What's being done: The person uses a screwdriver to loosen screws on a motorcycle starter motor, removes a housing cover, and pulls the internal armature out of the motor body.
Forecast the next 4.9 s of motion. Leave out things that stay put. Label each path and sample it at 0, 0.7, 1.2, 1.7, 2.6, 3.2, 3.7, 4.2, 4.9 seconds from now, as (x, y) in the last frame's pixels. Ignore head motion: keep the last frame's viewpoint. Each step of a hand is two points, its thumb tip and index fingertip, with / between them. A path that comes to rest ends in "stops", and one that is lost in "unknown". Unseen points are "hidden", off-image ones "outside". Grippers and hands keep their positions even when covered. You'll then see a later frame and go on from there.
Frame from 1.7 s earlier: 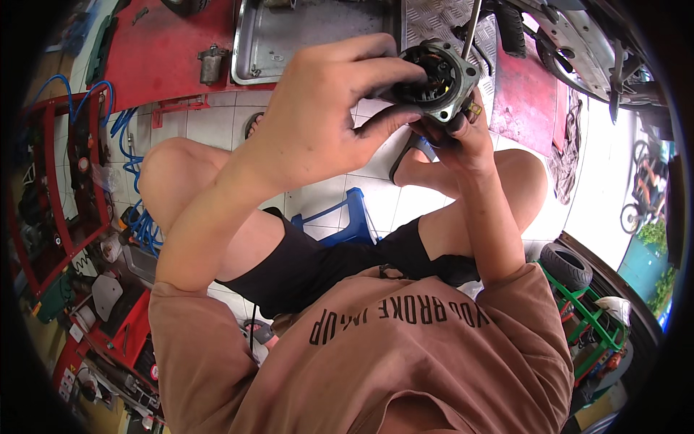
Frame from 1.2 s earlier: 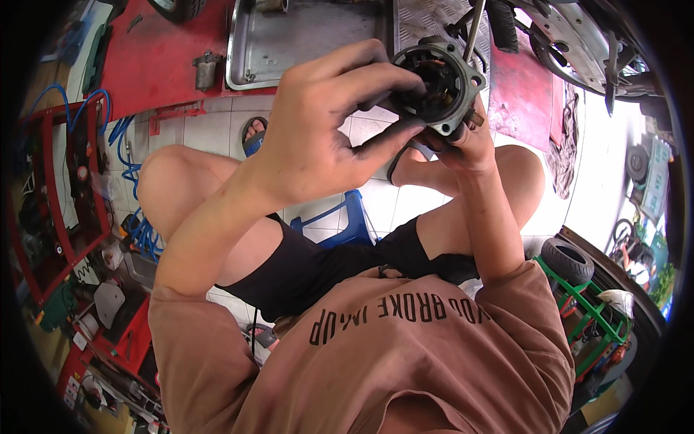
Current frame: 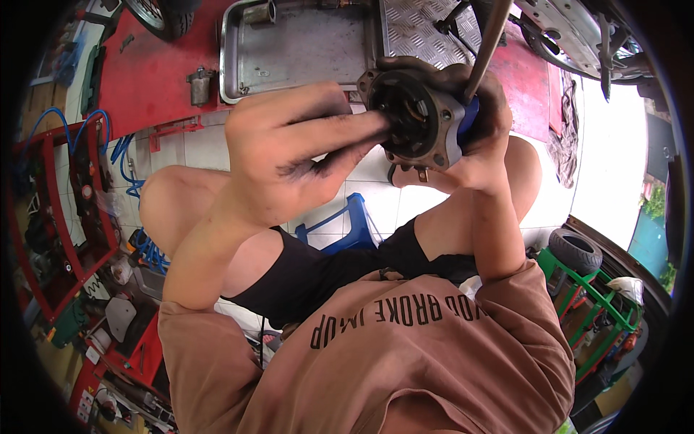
grey metal starter motor end cover: (412, 115) (404, 130) (405, 133) (403, 121) (399, 91) (409, 91) (418, 97) (408, 97) (363, 82)
long blue-handled screwdriver: (477, 76) (454, 86) (447, 88) (432, 75) (410, 36) (448, 44) (471, 55) (431, 47) (374, 53)
left hand: (352, 148)/(379, 121) (341, 165)/(363, 145) (342, 160)/(374, 134) (358, 144)/(373, 116) (360, 136)/(377, 101) (360, 128)/(391, 99) (353, 131)/(387, 94) (363, 135)/(385, 92) (245, 42)/(227, 18)
right hand: (423, 162)/(431, 73) (415, 170)/(417, 83) (410, 176)/(419, 83) (409, 187)/(413, 65) (419, 139)/(396, 58) (410, 147)/(419, 44) (412, 152)/(435, 46) (409, 151)/(411, 49) (378, 86)/(377, 74)

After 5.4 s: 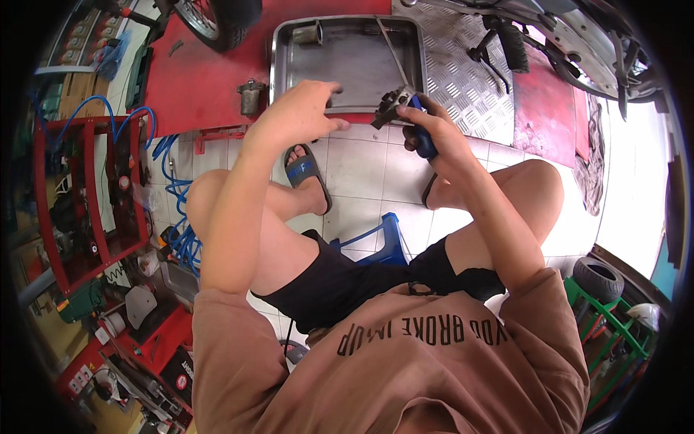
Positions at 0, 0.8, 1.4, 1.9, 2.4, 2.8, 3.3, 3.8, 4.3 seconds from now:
grey metal starter motor end cover: (394, 105) (400, 98) (405, 101) (403, 107) (399, 117) (426, 125) (416, 126) (422, 125) (424, 123)
long blue-handled screwdriver: (406, 82) (409, 74) (418, 78) (416, 86) (378, 72) (394, 77) (357, 34) (379, 48) (385, 54)
left hand: (345, 126)/(338, 90) (286, 76)/(268, 58) (303, 95)/(304, 85) (303, 93)/(302, 85) (356, 63)/(354, 54) (371, 66)/(368, 51) (402, 80)/(411, 63) (404, 88)/(414, 74) (401, 87)/(419, 76)
right hand: (400, 109)/(400, 102) (417, 87)/(400, 91) (416, 84)/(404, 99) (410, 92)/(401, 105) (425, 85)/(382, 105) (467, 92)/(394, 109) (456, 88)/(384, 111) (460, 88)/(396, 115) (461, 86)/(394, 111)

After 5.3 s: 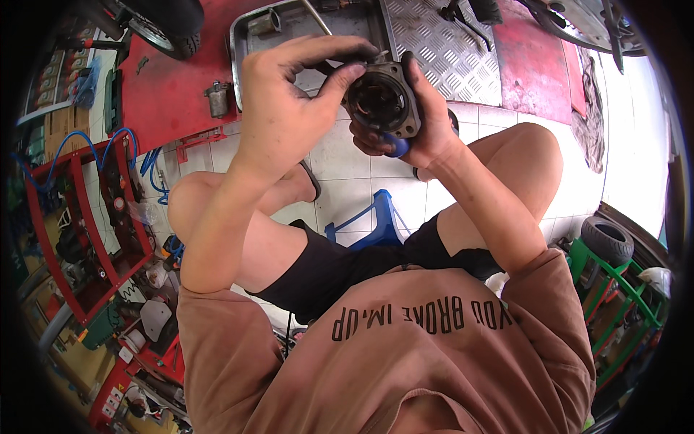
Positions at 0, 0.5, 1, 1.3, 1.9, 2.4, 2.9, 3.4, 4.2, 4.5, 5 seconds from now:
grey metal starter motor end cover: (382, 99) (385, 103) (388, 88) (389, 89) (387, 90) (368, 79) (340, 93) (343, 128) (404, 109) (399, 111) (397, 108)
long blue-handled screwdriver: (323, 27) (340, 29) (358, 17) (356, 20) (351, 23) (380, 41) (349, 59) (361, 62) (335, 83) stops
left hand: (356, 67)/(363, 48) (352, 71)/(365, 50) (394, 133)/(385, 31) (396, 126)/(389, 38) (393, 129)/(387, 32) (371, 104)/(358, 43) (311, 93)/(339, 73) (365, 141)/(355, 116) (408, 135)/(401, 125) (404, 137)/(397, 125) (403, 137)/(396, 122)
right hand: (418, 48)/(349, 97) (412, 61)/(354, 76) (420, 46)/(362, 61) (420, 46)/(362, 65) (415, 50)/(362, 62) (367, 92)/(371, 51) (338, 123)/(354, 61) (382, 84)/(365, 65) (363, 91)/(360, 82) stops

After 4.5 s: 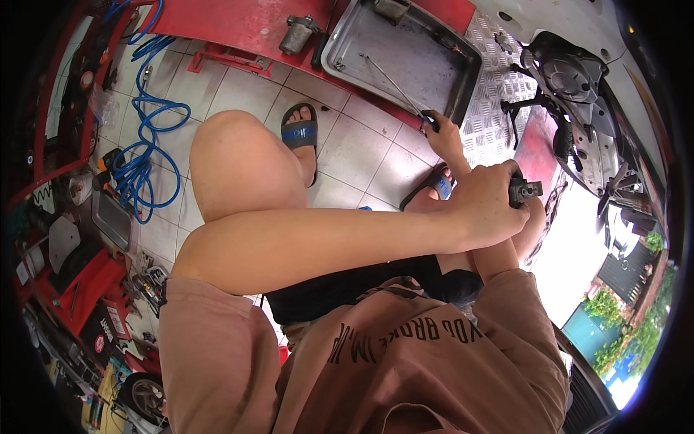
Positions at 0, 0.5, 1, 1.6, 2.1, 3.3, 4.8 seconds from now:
grey metal starter motor end cover: (523, 191) (521, 188) (518, 186) (517, 183) (517, 184) (514, 181) (427, 16)
long blue-handled screwdriver: (407, 100) (403, 98) (400, 96) (392, 94) (391, 94) (385, 83) (475, 119)
left hand: (520, 208)/(510, 195) (519, 208)/(509, 192) (516, 205)/(505, 191) (514, 203)/(503, 189) (514, 203)/(503, 190) (512, 199)/(500, 185) (415, 23)/outside
right hand: (425, 123)/(424, 114) (423, 122)/(421, 112) (420, 120)/(418, 110) (415, 118)/(413, 106) (412, 116)/(411, 106) (406, 105)/(405, 96) (495, 169)/(495, 154)

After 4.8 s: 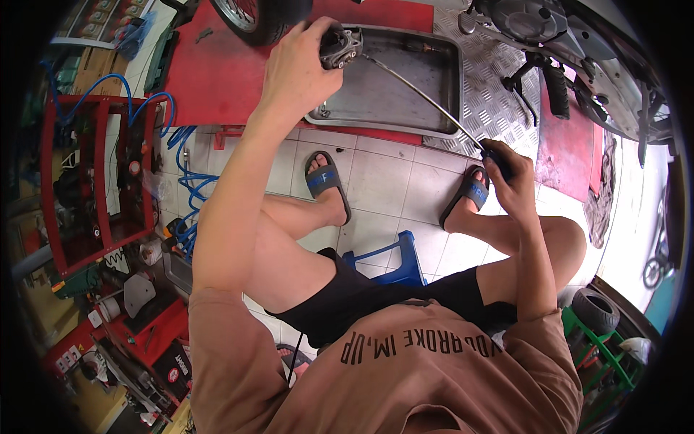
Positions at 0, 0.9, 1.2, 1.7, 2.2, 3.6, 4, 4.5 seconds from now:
grey metal starter motor end cover: (339, 47) (341, 46) (340, 46) (340, 46) (341, 46) (339, 31) stops
right hand: (488, 160)/(484, 143) (484, 160)/(481, 142) (484, 160)/(480, 141) (483, 161)/(479, 144) (482, 161)/(477, 146) (489, 164)/(497, 156) stops

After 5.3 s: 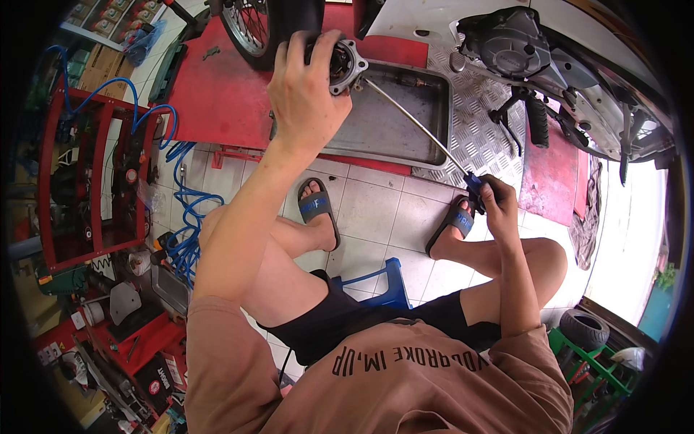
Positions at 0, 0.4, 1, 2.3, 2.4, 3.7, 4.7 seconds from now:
long blue-handled screwdriver: (438, 144) (436, 143) (414, 159) (367, 155) (367, 155) (420, 156) (440, 162)
left hand: (336, 76)/(338, 35) (334, 77)/(337, 33) (303, 35)/(294, 13) (316, 29)/(303, 16) (316, 29)/(304, 17) (351, 32)/(342, 19) (366, 33)/(359, 23)
right hand: (467, 201)/(475, 188) (472, 192)/(476, 185) (445, 185)/(447, 172) (397, 164)/(396, 153) (397, 164)/(396, 153) (442, 167)/(444, 160) (462, 172)/(465, 165)

